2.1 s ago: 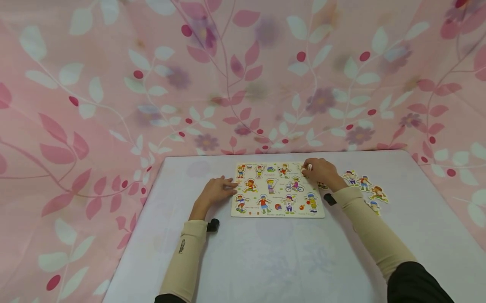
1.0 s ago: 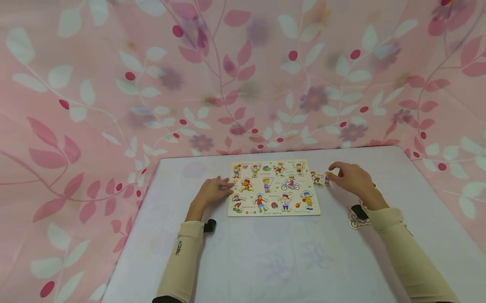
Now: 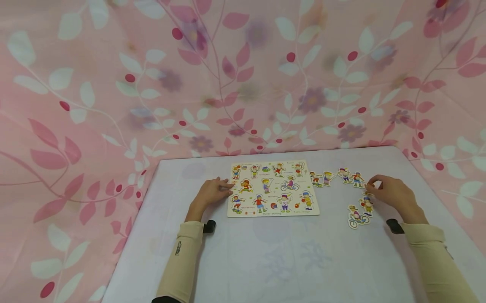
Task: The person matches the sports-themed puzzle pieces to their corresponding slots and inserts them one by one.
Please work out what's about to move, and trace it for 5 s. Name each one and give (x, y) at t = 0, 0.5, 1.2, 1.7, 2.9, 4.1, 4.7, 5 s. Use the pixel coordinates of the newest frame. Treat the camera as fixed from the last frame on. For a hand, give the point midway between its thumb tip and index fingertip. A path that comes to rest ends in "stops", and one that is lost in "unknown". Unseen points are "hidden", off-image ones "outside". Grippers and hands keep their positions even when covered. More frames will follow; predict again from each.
running child puzzle piece: (369, 189) (370, 188) (365, 183) (343, 178) (277, 174) (244, 185) stops
right hand: (368, 189) (373, 192) (367, 186) (344, 180) (277, 176) (244, 188) (249, 184) (258, 181)

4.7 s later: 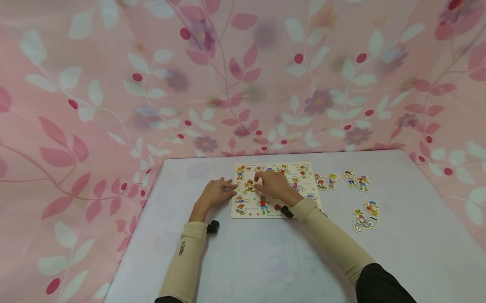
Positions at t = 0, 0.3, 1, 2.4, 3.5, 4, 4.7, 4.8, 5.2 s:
right hand: (253, 185) (262, 182) (288, 183) (354, 185) (363, 193) (341, 180) (332, 182) stops

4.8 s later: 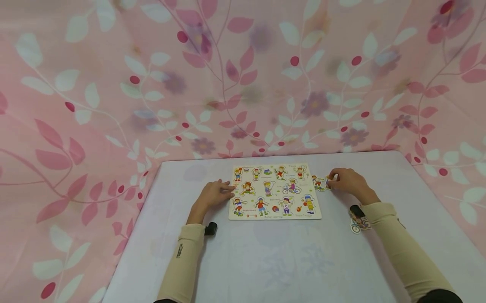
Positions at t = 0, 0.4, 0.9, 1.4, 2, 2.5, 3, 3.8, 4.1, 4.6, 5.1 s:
child in yellow shirt and purple shorts puzzle piece: (330, 182) (330, 181) (320, 179) (298, 178) (276, 183) (269, 186) stops
right hand: (329, 183) (329, 183) (320, 180) (297, 181) (273, 186) (266, 189) (265, 189) (277, 183) (287, 183) (309, 186) (333, 199)

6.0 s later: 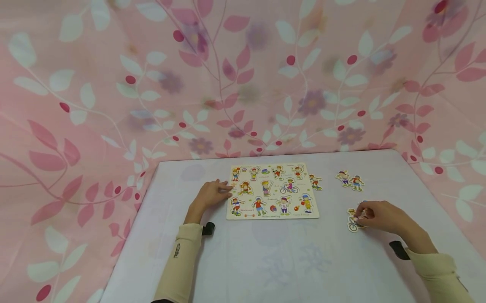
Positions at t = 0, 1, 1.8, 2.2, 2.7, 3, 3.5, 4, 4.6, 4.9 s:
child on bicycle puzzle piece: (356, 220) (356, 220) (337, 206) (320, 193) (298, 187) (289, 186) stops
right hand: (356, 223) (355, 224) (340, 209) (322, 196) (298, 189) (291, 188) (289, 189) (290, 188) (303, 181) (312, 178)

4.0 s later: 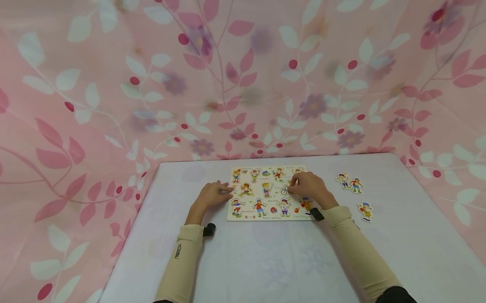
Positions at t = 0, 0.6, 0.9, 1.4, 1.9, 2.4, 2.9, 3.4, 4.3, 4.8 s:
child on green skateboard puzzle piece: (315, 184) (315, 184) (315, 184) (315, 184) (315, 184) (315, 185) (314, 182) (290, 190) (251, 203) (239, 208)
right hand: (290, 190) (303, 183) (312, 179) (314, 180) (314, 183) (316, 184) (313, 182) (289, 189) (247, 200) (237, 207)

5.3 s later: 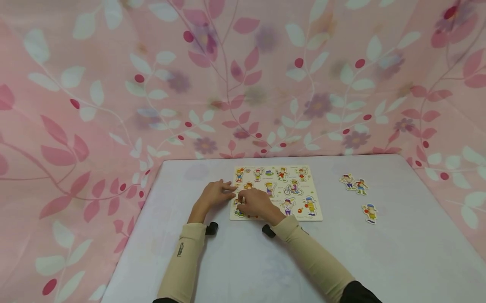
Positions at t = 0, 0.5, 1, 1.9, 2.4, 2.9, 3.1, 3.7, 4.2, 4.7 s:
skater in red shirt and blue trousers puzzle piece: (361, 187) (361, 187) (361, 187) (361, 187) (361, 187) (361, 187) (361, 187) (361, 186) (360, 184) (348, 185)
right hand: (237, 206) (238, 204) (252, 193) (299, 196) (332, 190) (350, 183) (355, 183) (361, 187) (361, 184) (349, 186)

